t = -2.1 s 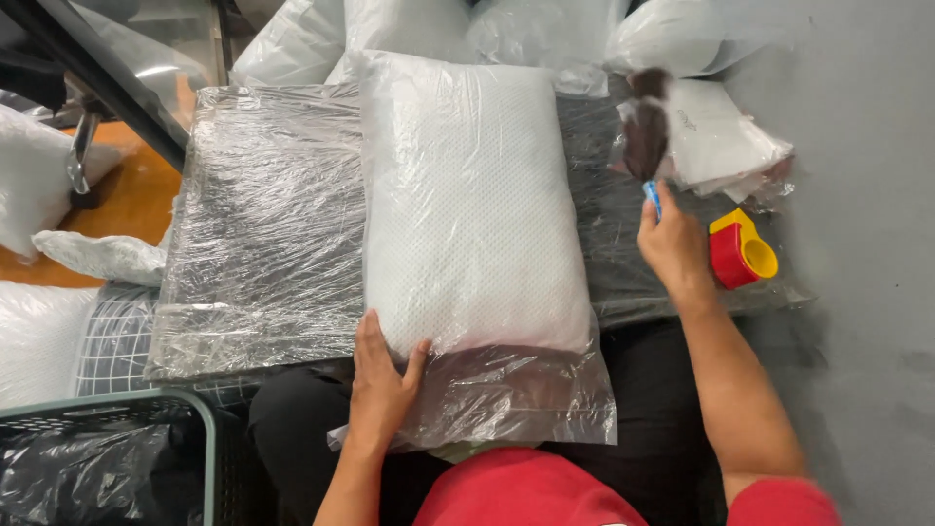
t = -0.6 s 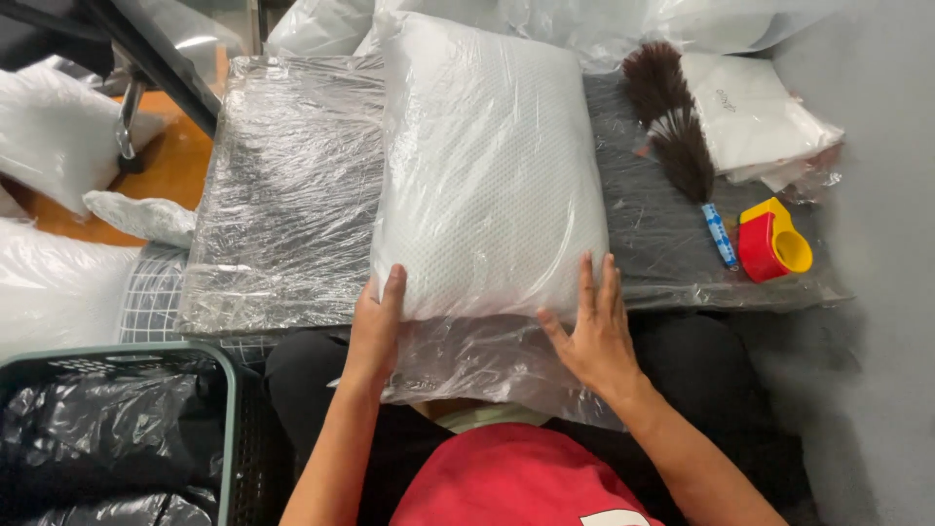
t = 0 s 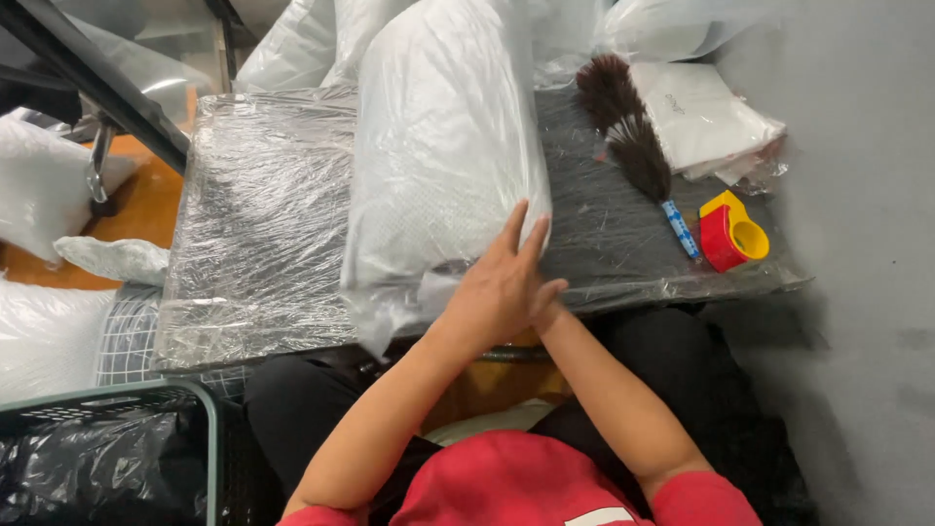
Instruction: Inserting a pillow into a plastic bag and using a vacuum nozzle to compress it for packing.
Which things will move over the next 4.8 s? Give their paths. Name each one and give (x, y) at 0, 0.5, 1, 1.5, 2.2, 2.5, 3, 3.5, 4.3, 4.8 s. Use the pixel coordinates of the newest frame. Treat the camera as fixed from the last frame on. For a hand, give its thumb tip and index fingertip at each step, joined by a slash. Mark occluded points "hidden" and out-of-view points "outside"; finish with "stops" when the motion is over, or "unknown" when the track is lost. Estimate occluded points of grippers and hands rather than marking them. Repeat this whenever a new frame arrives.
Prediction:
white pillow in clear plastic bag: (447, 153) (472, 180) (480, 181) (475, 167) (455, 144) (429, 120) (431, 129) (428, 139) (407, 147) (422, 128)
brown feather duster with blue handle: (637, 150) (637, 150) (637, 150) (637, 150) (637, 150) (637, 150) (637, 150) (626, 146) (486, 148) (430, 294)
left hand: (560, 287)/(542, 218) (509, 394)/(497, 363) (400, 323)/(410, 327) (429, 383)/(419, 376) (396, 243)/(356, 226) (377, 237)/(317, 229) (368, 266)/(321, 256) (414, 293)/(438, 296) (428, 298)/(444, 305) (433, 314)/(444, 319)
right hand: (549, 291)/(552, 270) (616, 306)/(576, 317) (578, 338)/(590, 317) (586, 305)/(591, 285) (493, 228)/(529, 215) (481, 197)/(505, 182) (578, 250)/(576, 235) (667, 224)/(682, 214) (557, 236)/(581, 238) (533, 276)/(544, 261)

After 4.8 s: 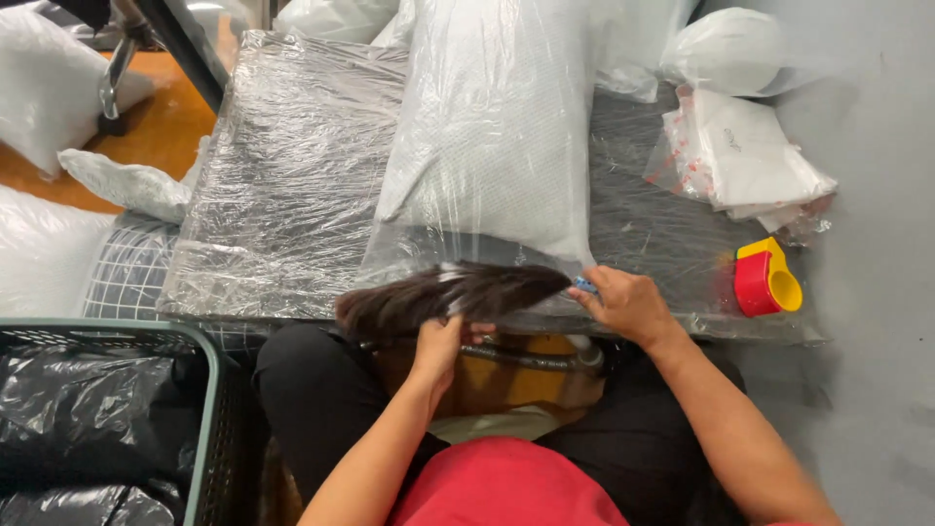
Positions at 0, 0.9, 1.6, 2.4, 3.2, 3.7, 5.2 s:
white pillow in clear plastic bag: (494, 117) (495, 117) (501, 131) (510, 130) (505, 132) (505, 138) (509, 125)
brown feather duster with blue handle: (475, 292) (544, 210) (673, 153) (701, 203) stops
grey vacuum nozzle with hose: (584, 352) (584, 352) (584, 352) (584, 352) (584, 352) (578, 338) (602, 307)
left hand: (463, 310)/(471, 316) (460, 296)/(470, 300) (457, 295)/(465, 297) (542, 286)/(544, 304) (567, 286)/(565, 287) (579, 282)/(565, 289) (584, 267)/(568, 288)
right hand: (574, 293)/(587, 279) (621, 288)/(622, 291) (693, 242)/(694, 248) (602, 267)/(591, 279) (621, 313)/(611, 329) (564, 343)/(580, 330) (599, 318)/(594, 300)

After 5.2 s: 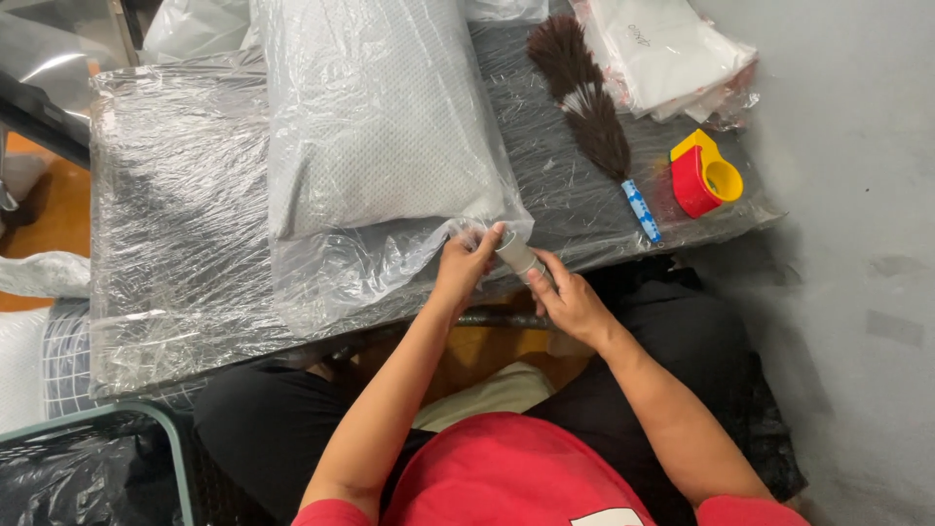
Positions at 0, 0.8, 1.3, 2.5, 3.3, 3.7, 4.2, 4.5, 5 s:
grey vacuum nozzle with hose: (526, 264) (530, 257) (531, 255) (534, 259) (532, 259) (532, 260) (527, 276) (523, 284) (520, 292)
left hand: (505, 227)/(499, 252) (490, 239)/(503, 248) (490, 241)/(502, 250) (518, 246)/(509, 252) (508, 243)/(505, 252) (513, 253)/(509, 259) (532, 296)/(527, 280) (523, 297)/(514, 281) (512, 285)/(495, 266)
right hand: (531, 275)/(527, 256) (530, 263)/(528, 229) (535, 263)/(532, 227) (531, 260)/(528, 226) (528, 258)/(531, 231) (526, 257)/(532, 238) (520, 254)/(527, 240) (514, 249)/(523, 238) (517, 242)/(514, 235)

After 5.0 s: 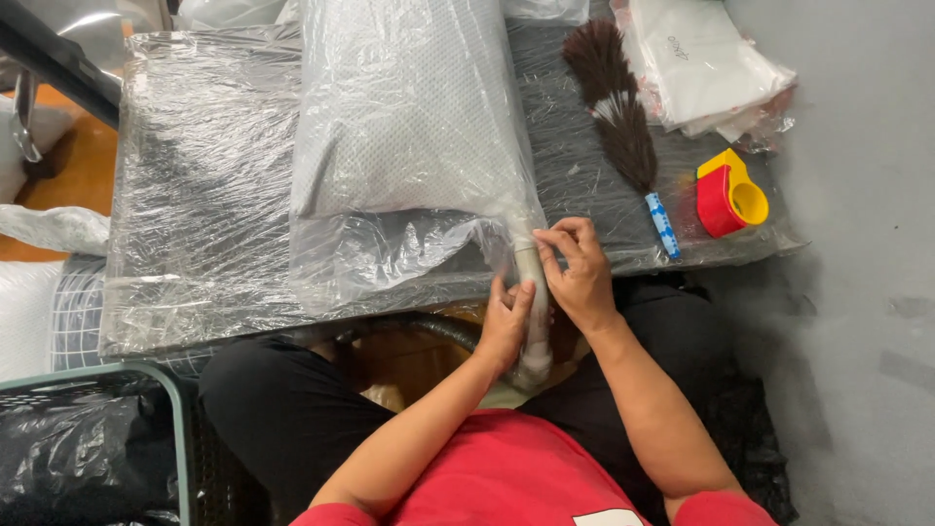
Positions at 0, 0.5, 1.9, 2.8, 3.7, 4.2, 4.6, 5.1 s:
white pillow in clear plastic bag: (409, 99) (406, 105) (404, 103) (406, 103) (406, 94) (405, 129) (389, 147) (383, 186)
grey vacuum nozzle with hose: (533, 292) (526, 287) (511, 276) (506, 277) (505, 277) (506, 283) (506, 275) (499, 269)
left hand: (526, 285)/(509, 265) (516, 273)/(500, 248) (501, 251)/(531, 288) (491, 253)/(490, 260) (484, 280)/(463, 283) (280, 397)/(295, 394) (218, 520)/(227, 520) outside
right hand: (537, 242)/(535, 234) (532, 250)/(528, 245) (520, 219)/(495, 240) (473, 240)/(477, 238) (468, 231)/(477, 238) (468, 232)/(485, 245) (468, 221)/(475, 224) (457, 214)/(463, 218)

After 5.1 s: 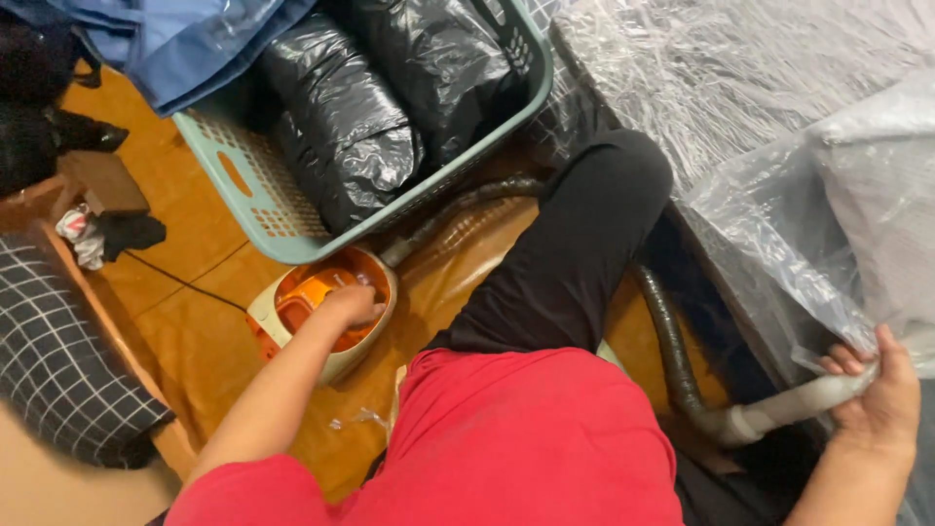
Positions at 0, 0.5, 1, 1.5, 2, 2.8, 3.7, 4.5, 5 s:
white pillow in clear plastic bag: (891, 226) (846, 211) (842, 206) outside outside outside outside outside outside
grey vacuum nozzle with hose: (818, 396) (808, 391) (807, 387) (812, 400) (835, 416) (845, 419) stops
left hand: (379, 309)/(365, 306) (300, 356)/(280, 368) (307, 357)/(282, 365) (308, 361)/(293, 371) (372, 282)/(359, 281) outside/(878, 152) outside outside outside
right hand: (886, 331)/(881, 338) (887, 321)/(871, 332) (881, 319)/(866, 325) (880, 340)/(876, 347) (897, 360)/(886, 381) (888, 361)/(874, 374) (880, 363)/(866, 378) stops

